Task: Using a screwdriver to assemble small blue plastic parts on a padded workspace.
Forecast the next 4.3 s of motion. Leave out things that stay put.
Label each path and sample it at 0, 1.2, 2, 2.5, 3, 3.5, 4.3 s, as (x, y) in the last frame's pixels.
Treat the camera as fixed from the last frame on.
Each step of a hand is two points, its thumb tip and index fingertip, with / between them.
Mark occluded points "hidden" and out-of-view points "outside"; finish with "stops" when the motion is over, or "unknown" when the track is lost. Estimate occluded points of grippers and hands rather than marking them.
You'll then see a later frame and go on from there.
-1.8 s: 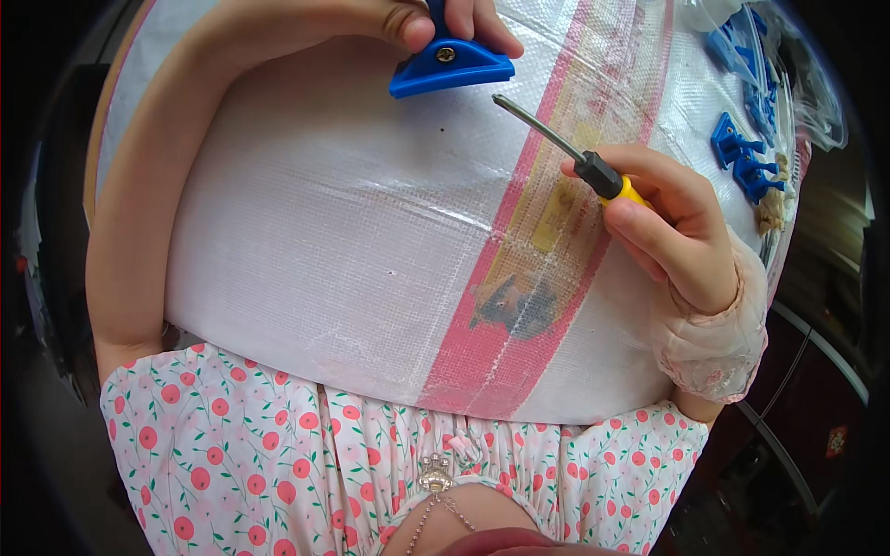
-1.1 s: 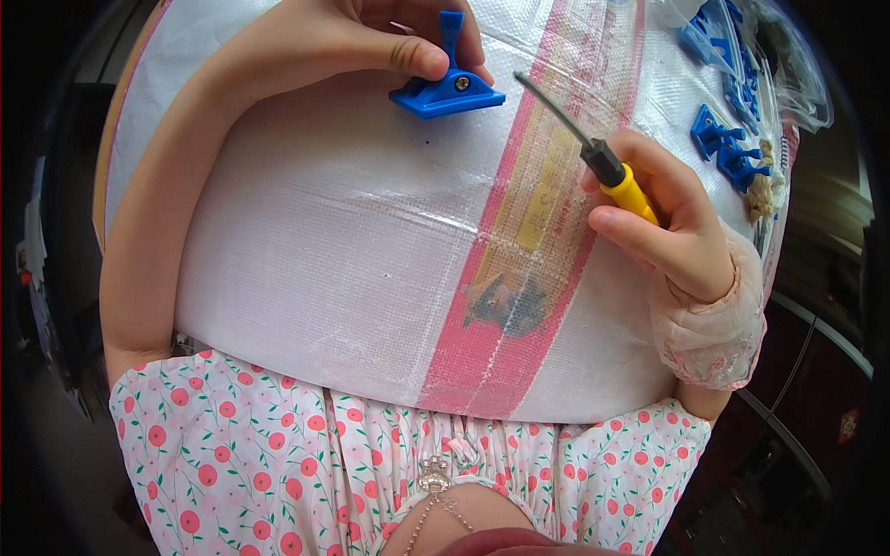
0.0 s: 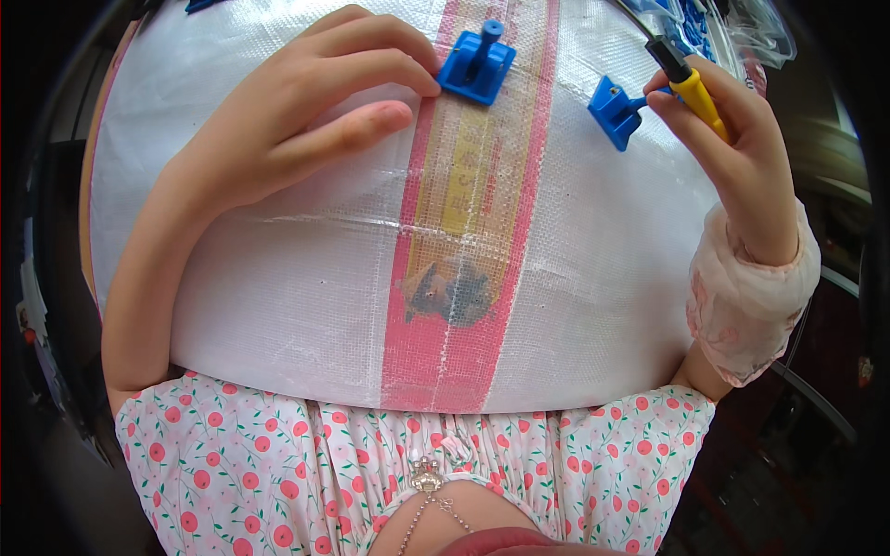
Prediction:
yellow-handled screwdriver: (673, 65) (649, 50) (591, 79) (516, 125) (506, 118) (502, 116) (497, 114)
blue plastic lever part: (477, 65) (644, 76) (662, 86) stops
blue plastic lever part: (616, 113) (454, 99) (406, 36) (395, 44) (396, 55) (398, 57) (389, 53)
left hand: (407, 135)/(405, 104) (404, 125)/(447, 70) (361, 62)/(418, 6) (403, 65)/(406, 17) (392, 79)/(425, 35) (389, 80)/(412, 35) (376, 79)/(399, 32)
right hand: (650, 110)/(648, 85) (656, 70)/(661, 55) (583, 124)/(584, 85) (539, 169)/(542, 126) (526, 161)/(533, 116) (523, 159)/(532, 122) (527, 158)/(528, 113)

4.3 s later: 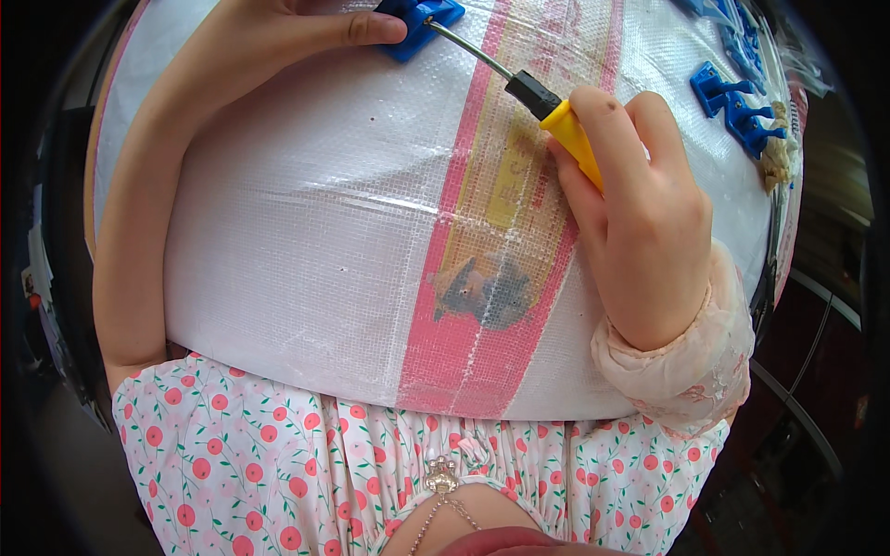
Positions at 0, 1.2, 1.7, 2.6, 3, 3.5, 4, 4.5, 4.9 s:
yellow-handled screwdriver: (537, 99) (527, 80) (530, 82) (579, 64) (614, 28) (656, 36) (715, 71) (758, 62) (577, 124)
blue plastic lever part: (713, 89) (713, 89) (713, 89) (713, 89) (713, 89) (713, 89) (689, 108) (700, 100) (715, 107)
blue plastic lever part: (420, 24) (408, 22) (416, 38) (409, 8) (424, 16) (408, 30) (423, 55) (427, 50) (479, 151)
left hand: (405, 50)/(432, 3) (400, 46)/outside (397, 58)/(434, 10) (382, 28)/outside (401, 12)/outside (402, 24)/(422, 18) (417, 53)/(426, 44) (421, 43)/(429, 36) (464, 153)/(502, 119)
right hand: (566, 149)/(571, 101) (532, 129)/(549, 89) (549, 106)/(536, 106) (625, 83)/(574, 74) (647, 57)/(590, 42) (607, 58)/(636, 57) (704, 97)/(713, 82) (710, 70)/(729, 51) (524, 179)/(552, 114)

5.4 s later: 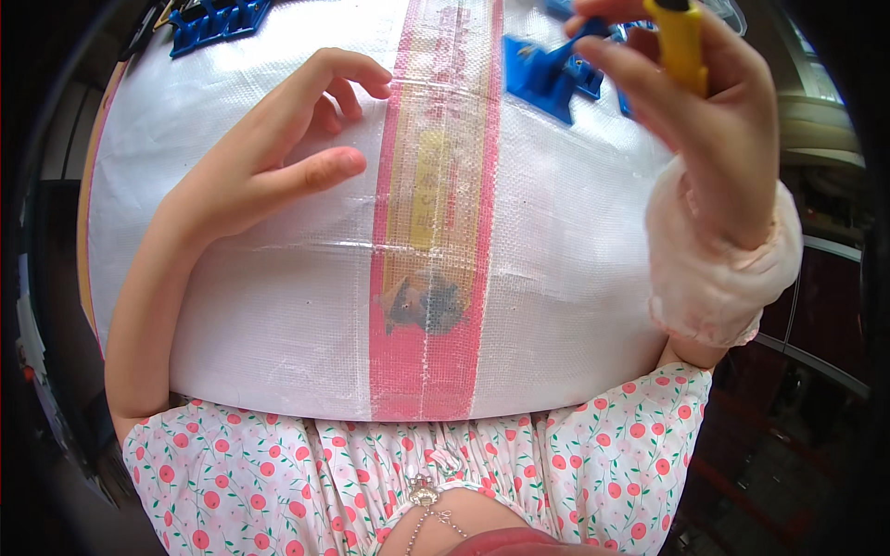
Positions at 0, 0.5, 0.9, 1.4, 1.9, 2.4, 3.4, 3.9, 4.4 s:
yellow-handled screwdriver: (677, 28) (670, 32) (630, 38) (628, 40) (629, 42) (633, 45) (629, 47) (646, 53) (657, 69)
blue plastic lever part: (590, 78) (590, 78) (590, 78) (590, 78) (590, 78) (590, 78) (576, 74) (583, 46) (583, 46)
blue plastic lever part: (544, 76) (631, 71) (613, 81) (607, 83) (602, 85) (605, 89) (609, 65) stops
left hand: (360, 185)/(369, 87) (355, 142)/(371, 88) (348, 131)/(371, 86) (344, 133)/(373, 87) (344, 134)/(372, 87) (341, 137)/(371, 90) (354, 137)/(384, 90) (356, 140)/(384, 95) (351, 144)/(380, 100)
right hand: (580, 76)/(576, 26) (648, 59)/(646, 38) (628, 68)/(622, 47) (625, 69)/(621, 49) (627, 79)/(623, 59) (620, 79)/(622, 57) (611, 64)/(615, 41) (625, 66)/(632, 43) (653, 100)/(655, 69)

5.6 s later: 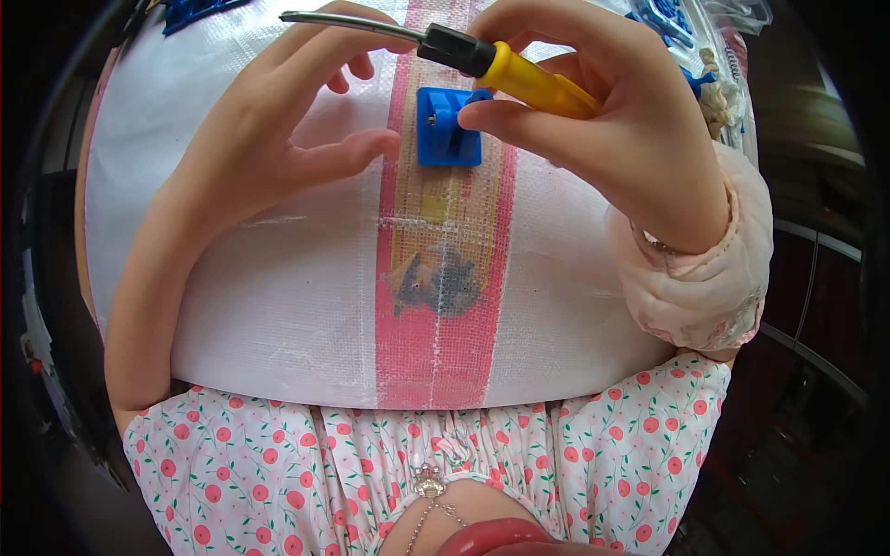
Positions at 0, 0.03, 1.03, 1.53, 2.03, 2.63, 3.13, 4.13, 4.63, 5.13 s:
yellow-handled screwdriver: (470, 56) (464, 54) (440, 59) (435, 56) (439, 63) (441, 70) (442, 72) (445, 72) (437, 61) (439, 65)
blue plastic lever part: (449, 126) (431, 130) (315, 38) (309, 42) (317, 51) (324, 55) (324, 57) (329, 58) (323, 53) (318, 55)
left hand: (360, 134)/(390, 50) (364, 145)/(392, 55) (303, 44)/(330, 14) (306, 41)/(328, 12) (320, 69)/(326, 24) (329, 73)/(337, 29) (339, 72)/(341, 35) (342, 77)/(344, 35) (334, 59)/(340, 26) (324, 57)/(318, 37)
right hand: (486, 124)/(476, 64) (474, 130)/(464, 69) (456, 90)/(447, 49) (455, 88)/(430, 44) (458, 92)/(428, 46) (453, 71)/(423, 63) (465, 54)/(434, 84) (457, 105)/(422, 57) (488, 77)/(409, 41) (467, 94)/(413, 48)

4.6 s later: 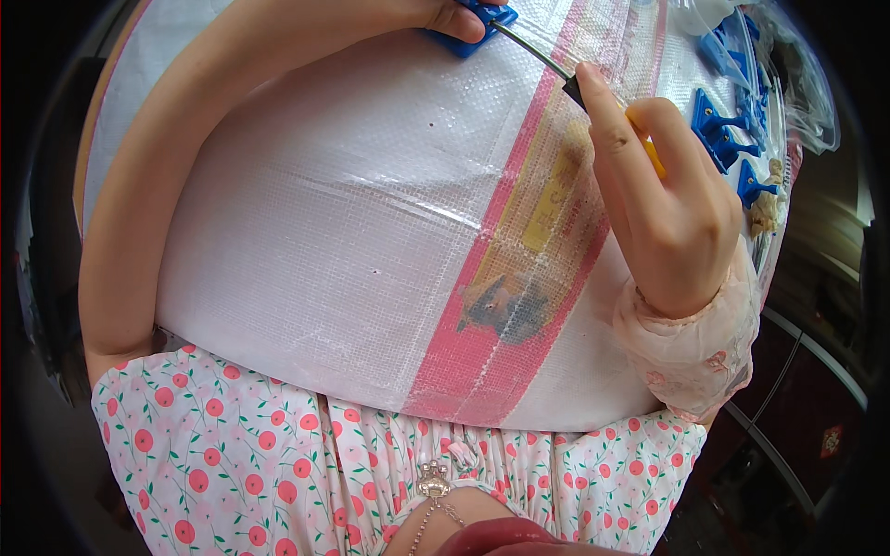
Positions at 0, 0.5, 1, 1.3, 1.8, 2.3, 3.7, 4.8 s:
yellow-handled screwdriver: (584, 95) (585, 99) (593, 101) (598, 110) (586, 106) (590, 85) (608, 131) (573, 104)
blue plastic lever part: (474, 25) (470, 25) (470, 23) (470, 26) (475, 31) (478, 25) (478, 36) (445, 42)
left hand: (482, 38)/(500, 8) (476, 30)/(474, 6) (480, 27)/(468, 3) (476, 26)/(472, 3) (462, 45)/(466, 13) (474, 45)/(465, 10) (472, 47)/(489, 17) (446, 44)/(469, 3)
right hand: (613, 128)/(580, 66) (593, 136)/(574, 73) (621, 116)/(579, 90) (628, 104)/(586, 115) (585, 135)/(592, 88) (590, 113)/(590, 65) (632, 163)/(594, 108) (574, 145)/(555, 84)

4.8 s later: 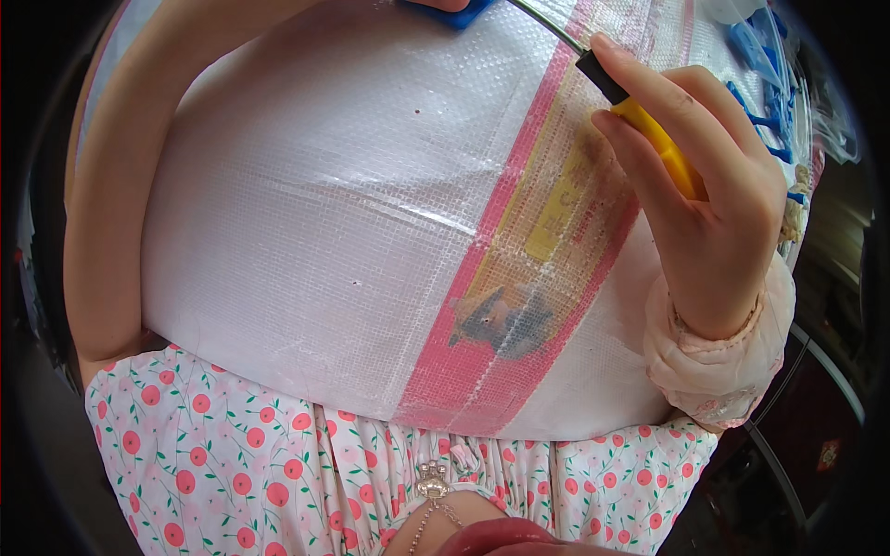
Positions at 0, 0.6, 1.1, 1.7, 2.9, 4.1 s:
yellow-handled screwdriver: (610, 86) (589, 112) (599, 116) (607, 123) (665, 21) (648, 30)
blue plastic lever part: (458, 13) (467, 47) (478, 34) (482, 30) outside outside
left hand: (457, 14)/outside (469, 52)/(493, 12) (465, 40)/(490, 1) (467, 31)/outside outside outside
right hand: (611, 135)/(590, 61) (607, 162)/(586, 96) (607, 149)/(584, 82) (643, 115)/(586, 91) (676, 65)/outside (646, 97)/(651, 18)

